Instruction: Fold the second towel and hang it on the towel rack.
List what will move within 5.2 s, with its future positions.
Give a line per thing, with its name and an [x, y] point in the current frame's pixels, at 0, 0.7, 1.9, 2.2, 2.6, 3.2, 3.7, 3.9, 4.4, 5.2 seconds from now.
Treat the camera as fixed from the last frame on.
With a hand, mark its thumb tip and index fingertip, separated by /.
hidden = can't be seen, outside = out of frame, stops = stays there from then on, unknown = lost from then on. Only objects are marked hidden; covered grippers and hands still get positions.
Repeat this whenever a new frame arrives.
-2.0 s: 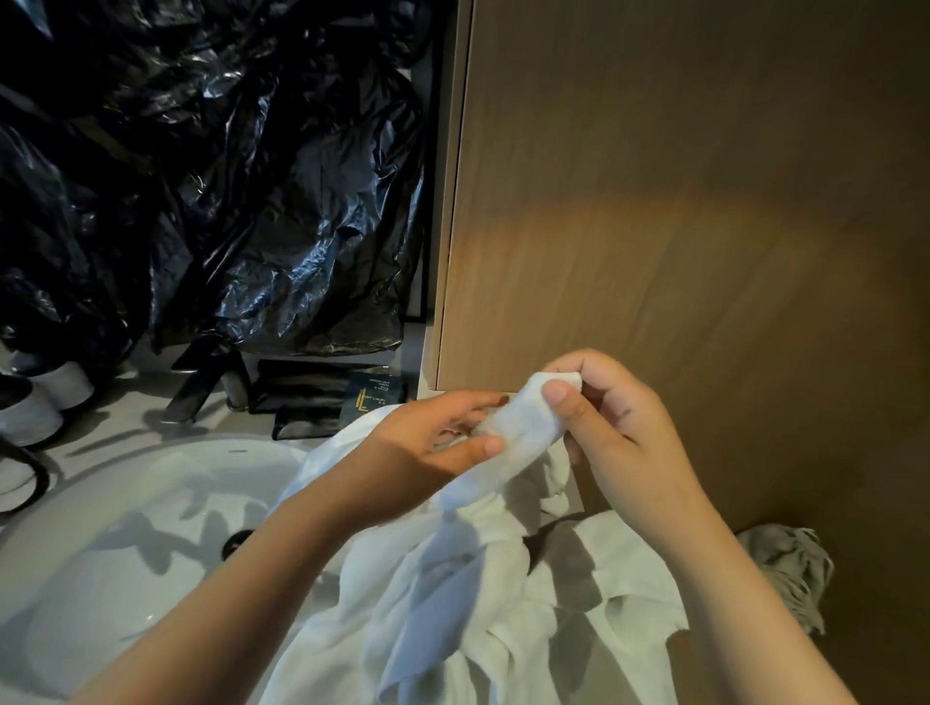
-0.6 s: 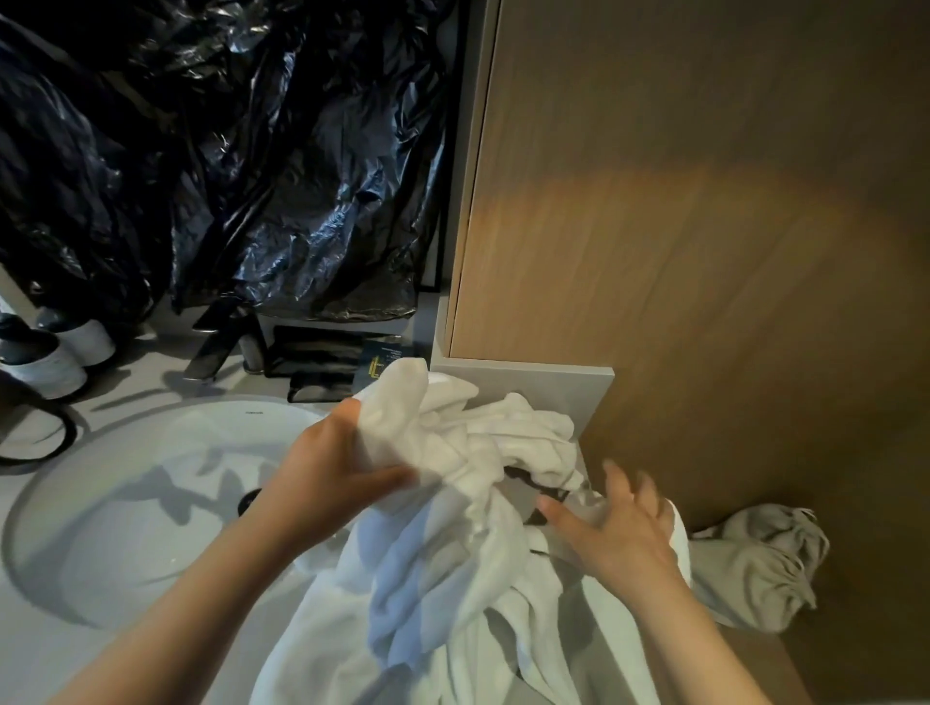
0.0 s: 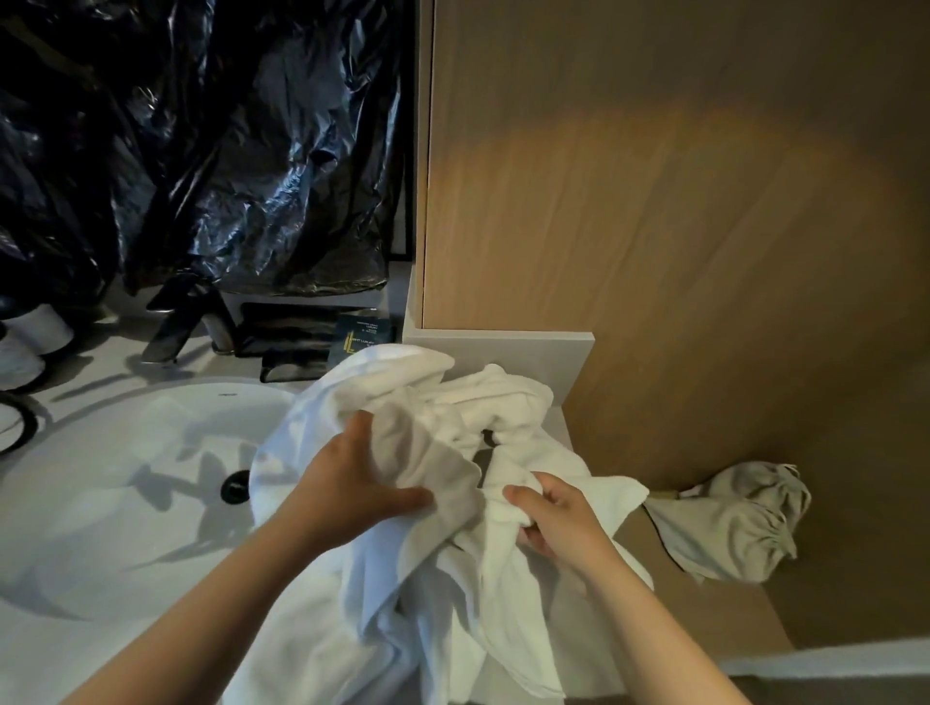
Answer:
white hand towel: [458, 538] [423, 502] [497, 128] [558, 295] [498, 458] [503, 409] [489, 404] [501, 397] [508, 420] [514, 398]
left hand: [433, 495]/[382, 427] [364, 417]/[344, 375] outside [532, 151]/[469, 111] [426, 394]/[424, 407] [410, 302]/[395, 315] [498, 236]/[522, 208] [494, 252]/[472, 251] [445, 251]/[428, 268] [405, 223]/[372, 266]
right hand: [505, 491]/[520, 504] [459, 441]/[465, 432] outside [601, 202]/[566, 152] [527, 376]/[519, 389] [511, 248]/[540, 256] [545, 190]/[545, 179] [573, 177]/[576, 168] [560, 271]/[566, 228] [648, 181]/[643, 214]

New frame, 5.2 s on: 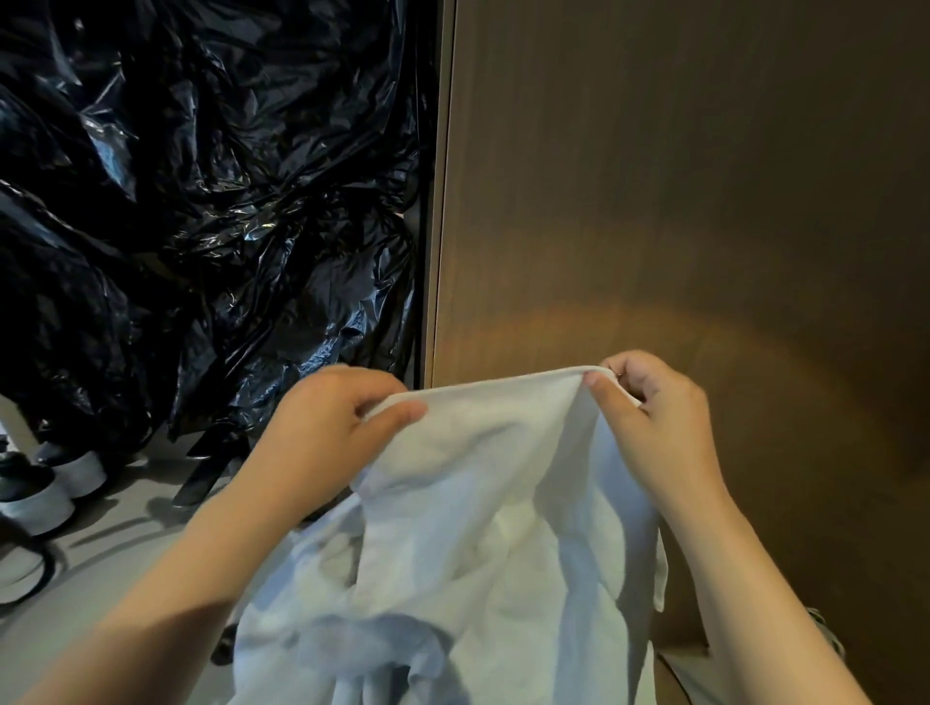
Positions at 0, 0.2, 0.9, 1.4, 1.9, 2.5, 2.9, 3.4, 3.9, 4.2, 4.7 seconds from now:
white hand towel: [501, 538] [497, 502] [499, 564] [499, 596] [491, 586] [499, 595] [499, 589] [526, 599] [514, 572] [526, 569] [480, 609]
left hand: [418, 403]/[394, 435] [414, 321]/[411, 345] [444, 436]/[442, 406] [471, 455]/[479, 453] [443, 444]/[449, 403] [472, 431]/[479, 438] [450, 431]/[455, 392] [521, 456]/[511, 462] [467, 391]/[454, 413] [505, 398]/[490, 383] [434, 505]/[428, 495]
right hand: [588, 369]/[588, 392] [590, 324]/[590, 346] [527, 429]/[524, 418] [505, 452]/[508, 435] [557, 459]/[545, 457] [543, 461]/[539, 466] [579, 458]/[582, 473] [577, 441]/[578, 451] [635, 446]/[625, 431] [601, 436]/[583, 437] [514, 522]/[508, 488]

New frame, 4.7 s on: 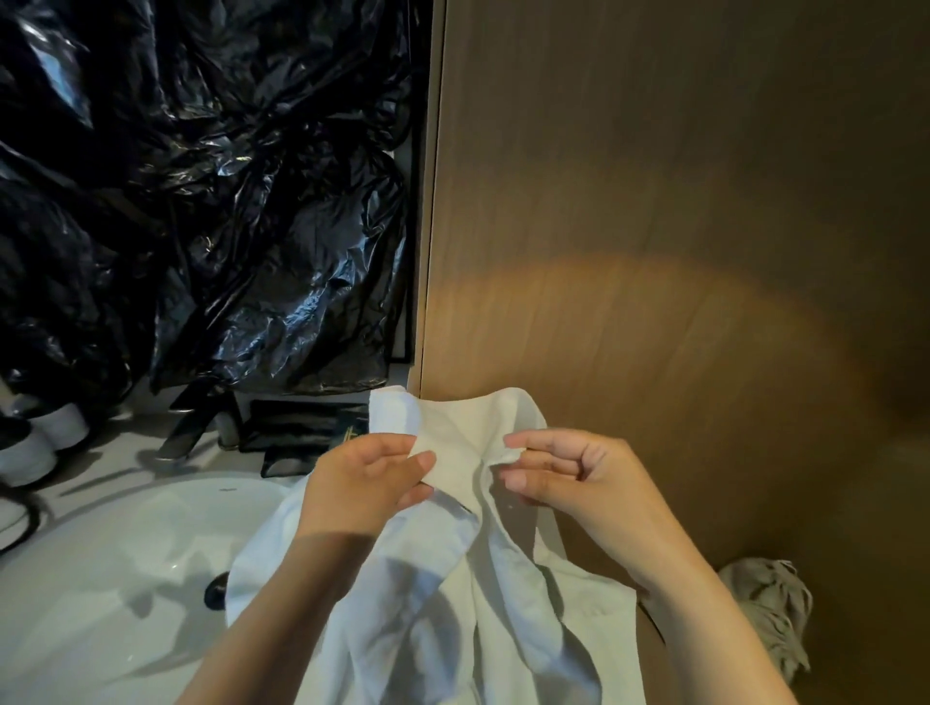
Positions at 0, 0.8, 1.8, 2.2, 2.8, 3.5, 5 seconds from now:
white hand towel: [472, 560] [470, 567] [471, 562] [462, 550] [467, 377] [533, 285] [426, 344]
left hand: [426, 458]/[420, 448] [446, 443]/[449, 433] [461, 460]/[462, 435] [449, 418]/[458, 389] [409, 131]/[416, 103] [425, 10]/outside [339, 104]/[357, 81]
right hand: [509, 475]/[503, 441] [493, 446]/[492, 458] [472, 444]/[474, 449] [463, 409]/[467, 415] [519, 253]/[511, 292] [588, 106]/[595, 144] [586, 372]/[593, 389]

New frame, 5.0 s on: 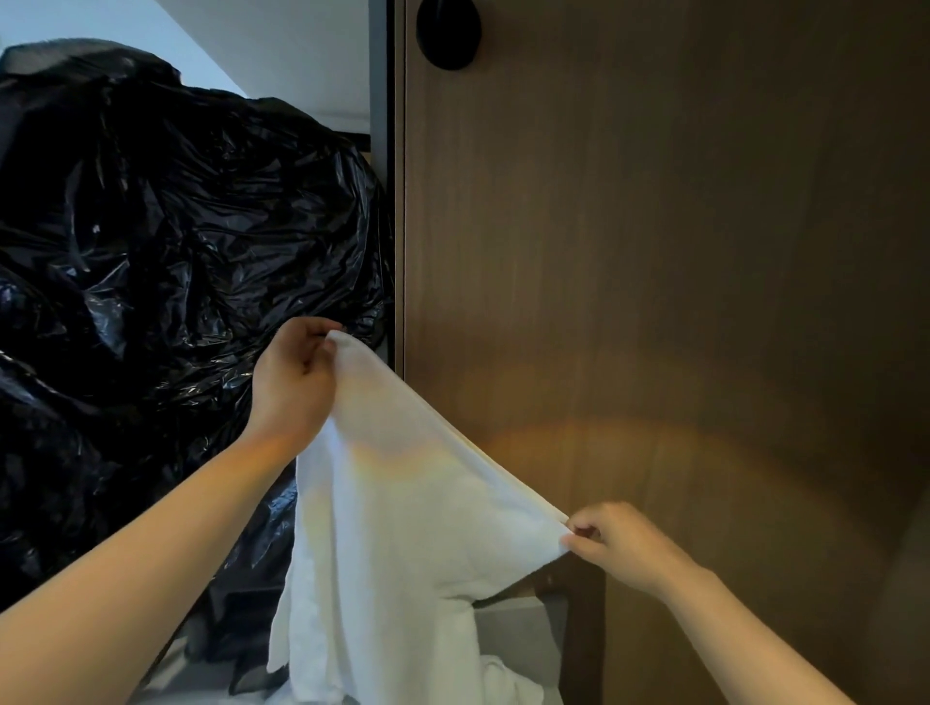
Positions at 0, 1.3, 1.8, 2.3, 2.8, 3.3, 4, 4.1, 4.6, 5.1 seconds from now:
white hand towel: [400, 531] [458, 484] [482, 531] [505, 534] [506, 505] [533, 489] [537, 484] [536, 480] [506, 463] [497, 461]
left hand: [324, 342]/[337, 326] [300, 310]/[309, 300] [457, 398]/[458, 392] [470, 444]/[461, 433] [472, 436]/[485, 447] [438, 443]/[422, 472] [380, 425]/[388, 435] [381, 425]/[391, 422] [361, 330]/[348, 334] [349, 305]/[347, 307]
right hand: [557, 537]/[566, 556] [630, 349]/[627, 344] [489, 407]/[474, 394] [506, 393]/[495, 391] [532, 323]/[520, 319] [583, 271]/[574, 268] [644, 270]/[641, 267] [649, 265]/[644, 263] [674, 281]/[672, 282] [687, 312]/[686, 318]

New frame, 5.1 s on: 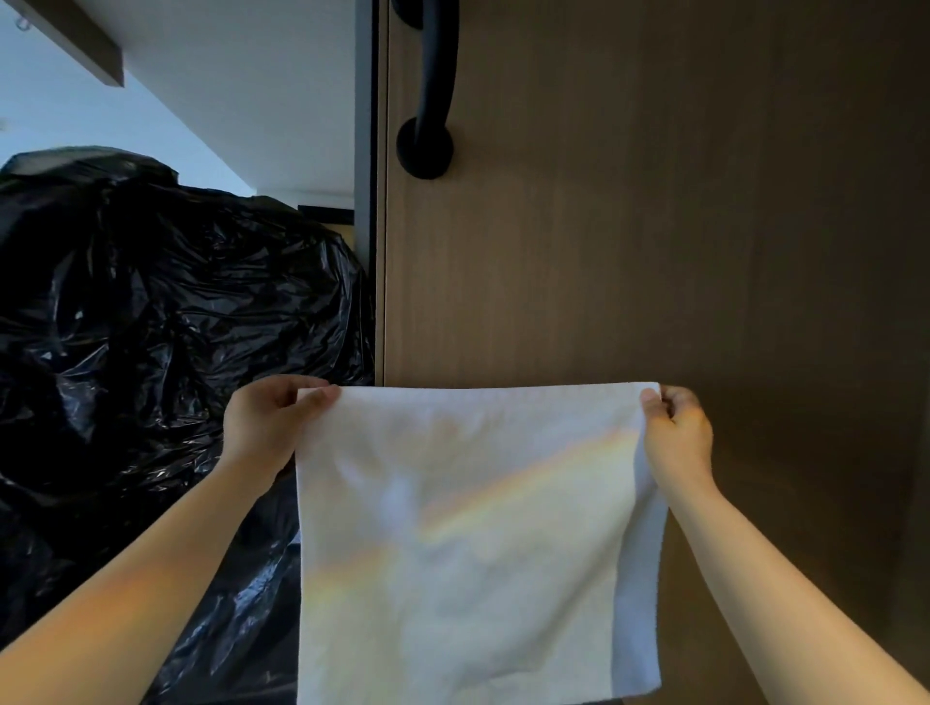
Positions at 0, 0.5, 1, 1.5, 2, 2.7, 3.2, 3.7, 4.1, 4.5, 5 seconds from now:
white hand towel: [477, 545] [447, 566] [435, 605] [454, 603] [480, 595] [547, 567] [505, 546] [490, 555] [489, 590] [474, 586] [487, 642]
left hand: [329, 388]/[327, 390] [354, 386]/[331, 382] [454, 430]/[431, 414] [437, 467]/[436, 468] [465, 443]/[453, 438] [419, 551]/[423, 558] [337, 433]/[337, 447] [336, 402]/[323, 412] [342, 423]/[329, 430] [339, 427]/[329, 442] [350, 461]/[337, 473]
right hand: [652, 388]/[652, 393] [621, 436]/[628, 436] [493, 457]/[487, 437] [512, 432]/[501, 447] [506, 392]/[504, 411] [591, 341]/[580, 354] [650, 342]/[639, 353] [661, 375]/[654, 394] [648, 419]/[651, 430] [642, 440]/[651, 469] [639, 462]/[650, 491]

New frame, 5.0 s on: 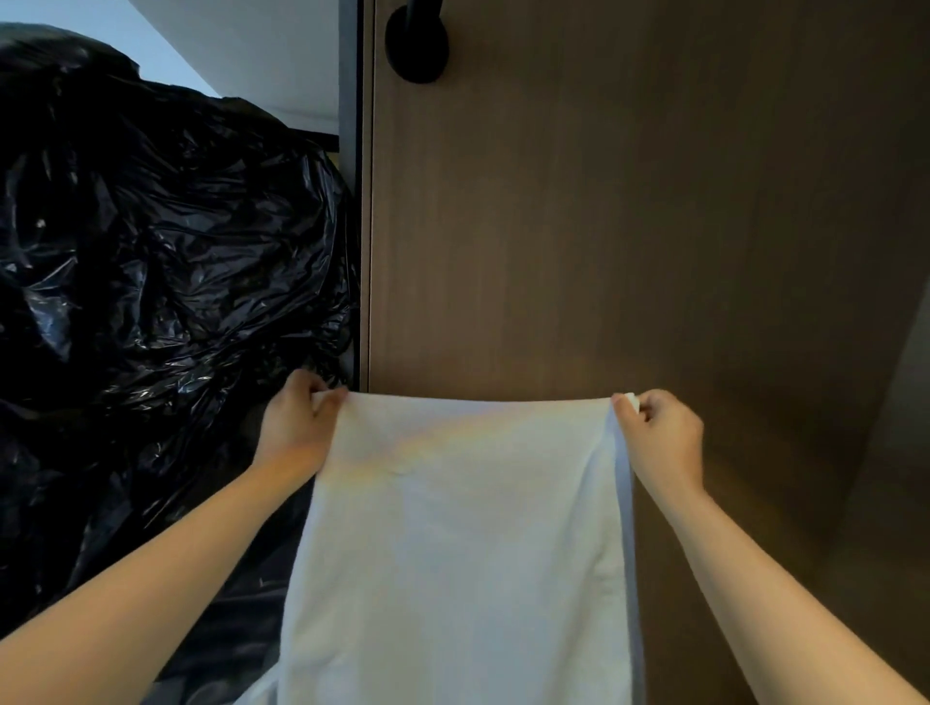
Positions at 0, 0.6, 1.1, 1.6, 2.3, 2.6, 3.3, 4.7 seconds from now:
white hand towel: [465, 549] [464, 586] [455, 592] [447, 570] [436, 553] [433, 554] [394, 503] [452, 492]
left hand: [336, 384]/[323, 395] [406, 431]/[393, 449] [447, 425]/[451, 420] [460, 401]/[465, 397] [453, 405]/[461, 378] [453, 422]/[457, 371] [374, 377]/[391, 360] [392, 377]/[413, 344]
right hand: [620, 394]/[628, 421] [564, 437]/[572, 471] [486, 435]/[500, 414] [484, 423]/[483, 407] [471, 399]/[489, 402] [461, 394]/[489, 398] [506, 442]/[530, 459] [529, 362]/[549, 347]

